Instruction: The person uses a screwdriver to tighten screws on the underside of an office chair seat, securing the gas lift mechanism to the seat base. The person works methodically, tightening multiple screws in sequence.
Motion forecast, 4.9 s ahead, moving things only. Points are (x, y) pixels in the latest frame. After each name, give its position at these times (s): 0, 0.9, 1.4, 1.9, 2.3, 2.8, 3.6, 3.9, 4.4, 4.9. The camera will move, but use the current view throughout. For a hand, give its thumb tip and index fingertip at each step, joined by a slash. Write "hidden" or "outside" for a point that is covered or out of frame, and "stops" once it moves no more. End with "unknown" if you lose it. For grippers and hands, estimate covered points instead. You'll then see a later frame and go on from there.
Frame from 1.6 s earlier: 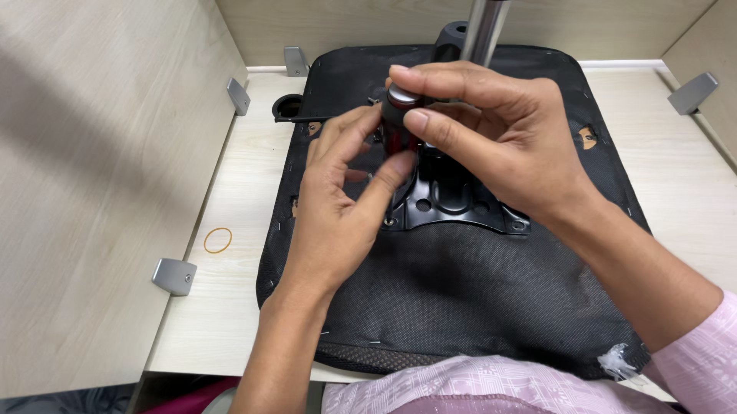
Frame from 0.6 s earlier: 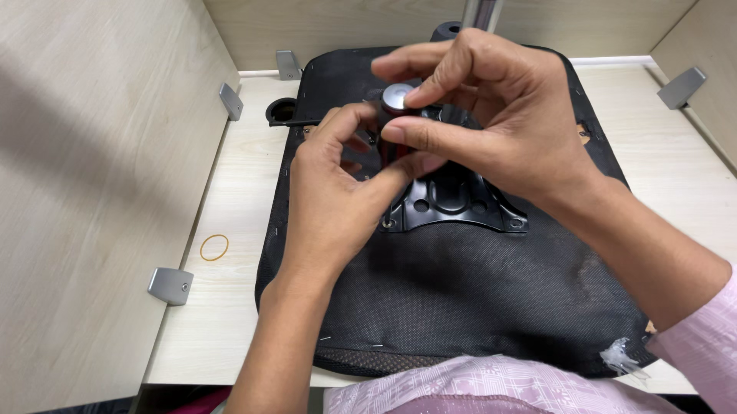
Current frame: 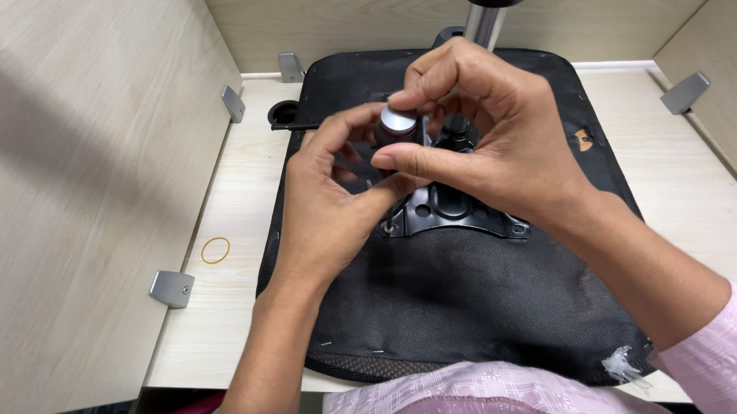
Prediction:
red and black screwdriver: (396, 147) (405, 146) (403, 156) (383, 146) (418, 149) (634, 104) (553, 196) (560, 208) (576, 212) (646, 289)
left hand: (421, 181)/(391, 120) (411, 164)/(406, 126) (409, 163)/(406, 118) (407, 167)/(388, 134) (430, 165)/(418, 122) (565, 208)/(562, 151) (358, 103)/(361, 97) (389, 134)/(386, 115) (386, 96)/(383, 98) (532, 226)/(527, 222)
right hand: (389, 162)/(403, 111) (417, 142)/(403, 96) (396, 140)/(418, 99) (378, 154)/(384, 111) (429, 136)/(435, 96) (707, 36)/outside (606, 176)/(585, 181) (603, 178)/(580, 179) (624, 175)/(603, 173) (588, 228)/(578, 203)

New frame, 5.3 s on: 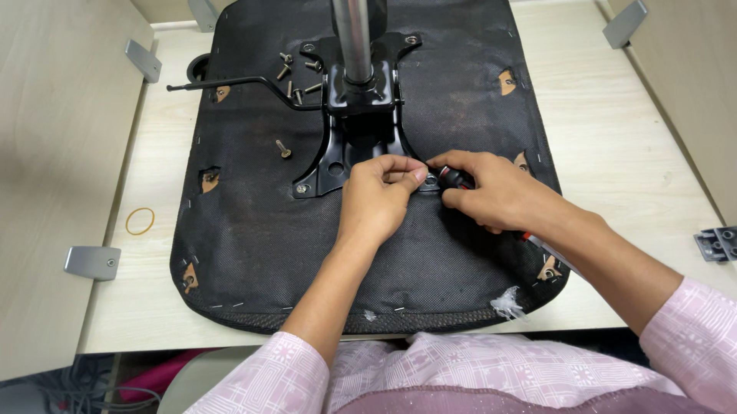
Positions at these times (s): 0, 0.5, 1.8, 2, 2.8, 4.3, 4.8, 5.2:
red and black screwdriver: (521, 231) (508, 239) (456, 178) (455, 173) (496, 104) (458, 108) (451, 103) (446, 94)
left hand: (423, 170)/(420, 170) (415, 180)/(416, 181) (421, 178)/(416, 178) (418, 175)/(413, 176) (424, 172)/(422, 169) (422, 199)/(413, 175) (433, 161)/(428, 147) (418, 162)/(430, 143)
right hand: (442, 196)/(431, 168) (420, 215)/(434, 176) (430, 197)/(441, 172) (429, 195)/(442, 168) (533, 38)/(539, 6) (432, 95)/(463, 14) (425, 92)/outside (445, 120)/outside

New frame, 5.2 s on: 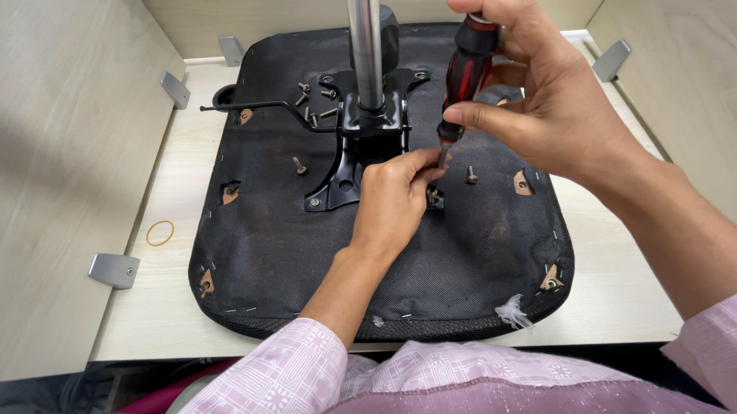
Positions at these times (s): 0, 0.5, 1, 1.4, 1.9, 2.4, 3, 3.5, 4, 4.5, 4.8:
red and black screwdriver: (457, 106) (449, 105) (457, 102) (460, 97) (452, 103) (447, 108) (461, 121) (477, 107) (459, 107) (448, 113) (443, 108)
metal screw: (433, 193) (434, 193) (436, 194) (438, 192) (442, 190) (446, 188) (486, 203) hidden hidden hidden (451, 161)
left hand: (429, 168)/(442, 152) (467, 168)/(435, 141) (468, 135)/(449, 114) (455, 139)/(451, 109) (461, 135)/(444, 100) (465, 142)/(444, 106) (469, 146)/(455, 115) (485, 167)/(455, 124) (466, 133)/(436, 92) (459, 131)/(433, 85) (454, 131)/(437, 91)
right hand: (454, 127)/(459, 19) (419, 120)/(459, 17) (466, 84)/(493, 2) (467, 96)/(480, 2) (444, 117)/(454, 6) (451, 126)/(461, 20) (473, 130)/(463, 49) (464, 121)/(476, 31) (451, 114)/(455, 25) (445, 126)/(447, 34) (462, 113)/(439, 32)

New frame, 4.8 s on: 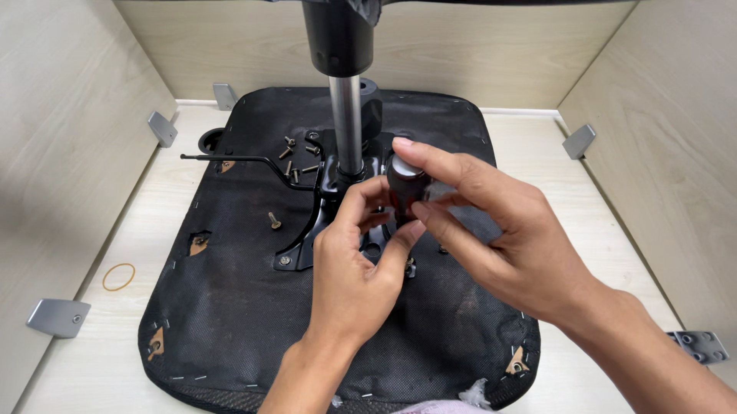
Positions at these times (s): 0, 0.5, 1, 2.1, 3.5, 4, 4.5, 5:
red and black screwdriver: (407, 207) (412, 204) (412, 208) (423, 208) (442, 220) (426, 215) (418, 209) (424, 206)
metal screw: (410, 266) (407, 271) (402, 281) hidden hidden hidden (403, 278) (404, 282)
left hand: (418, 225)/(403, 186) (414, 226)/(409, 185) (419, 224)/(413, 175) (429, 237)/(426, 206) (442, 239)/(424, 189) (458, 238)/(422, 187) (424, 237)/(413, 201) (424, 246)/(423, 195)
right hand: (423, 217)/(401, 148) (424, 217)/(423, 154) (427, 216)/(443, 164) (407, 214)/(428, 143) (421, 206)/(444, 143) (426, 217)/(424, 139) (425, 226)/(410, 138) (409, 226)/(429, 146)

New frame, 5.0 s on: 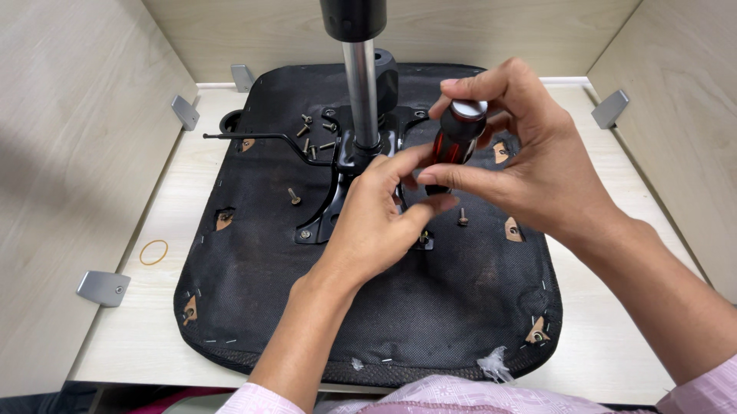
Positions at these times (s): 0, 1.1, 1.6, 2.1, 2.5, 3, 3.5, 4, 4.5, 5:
left hand: (444, 206)/(443, 156) (457, 175)/(446, 126) (461, 169)/(457, 128) (460, 171)/(448, 123) (453, 172)/(435, 121) (448, 180)/(445, 120) (464, 187)/(443, 120) (469, 190)/(439, 116) (471, 192)/(447, 134) (459, 171)/(457, 139)
right hand: (429, 183)/(449, 100) (446, 160)/(437, 86) (449, 156)/(450, 78) (457, 160)/(476, 90) (438, 161)/(448, 92) (423, 170)/(461, 108) (442, 158)/(467, 112) (451, 154)/(447, 108) (465, 145)/(465, 91) (472, 153)/(487, 105)

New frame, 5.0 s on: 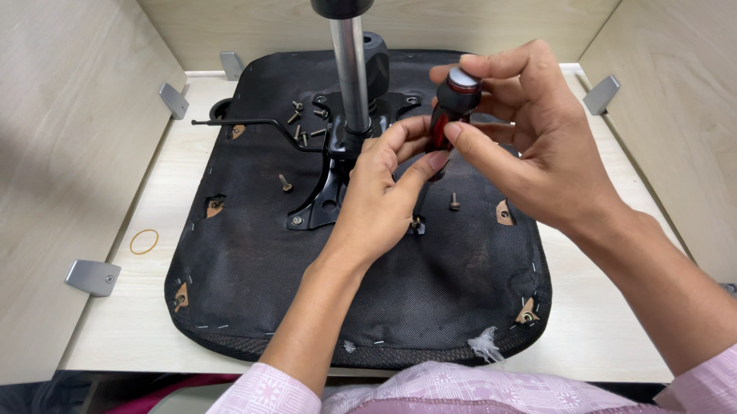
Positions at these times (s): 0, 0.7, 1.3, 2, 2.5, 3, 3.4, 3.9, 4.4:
left hand: (447, 151)/(446, 119) (446, 161)/(426, 117) (454, 168)/(429, 124) (455, 173)/(429, 130) (450, 163)/(436, 115) (443, 159)/(435, 115) (459, 175)/(436, 104) (438, 160)/(432, 110) (430, 168)/(432, 116)
right hand: (459, 131)/(474, 81) (433, 135)/(448, 71) (449, 136)/(456, 69) (436, 141)/(428, 81) (446, 152)/(439, 80) (435, 154)/(449, 93) (447, 138)/(455, 88) (447, 151)/(453, 103) (427, 168)/(435, 95)

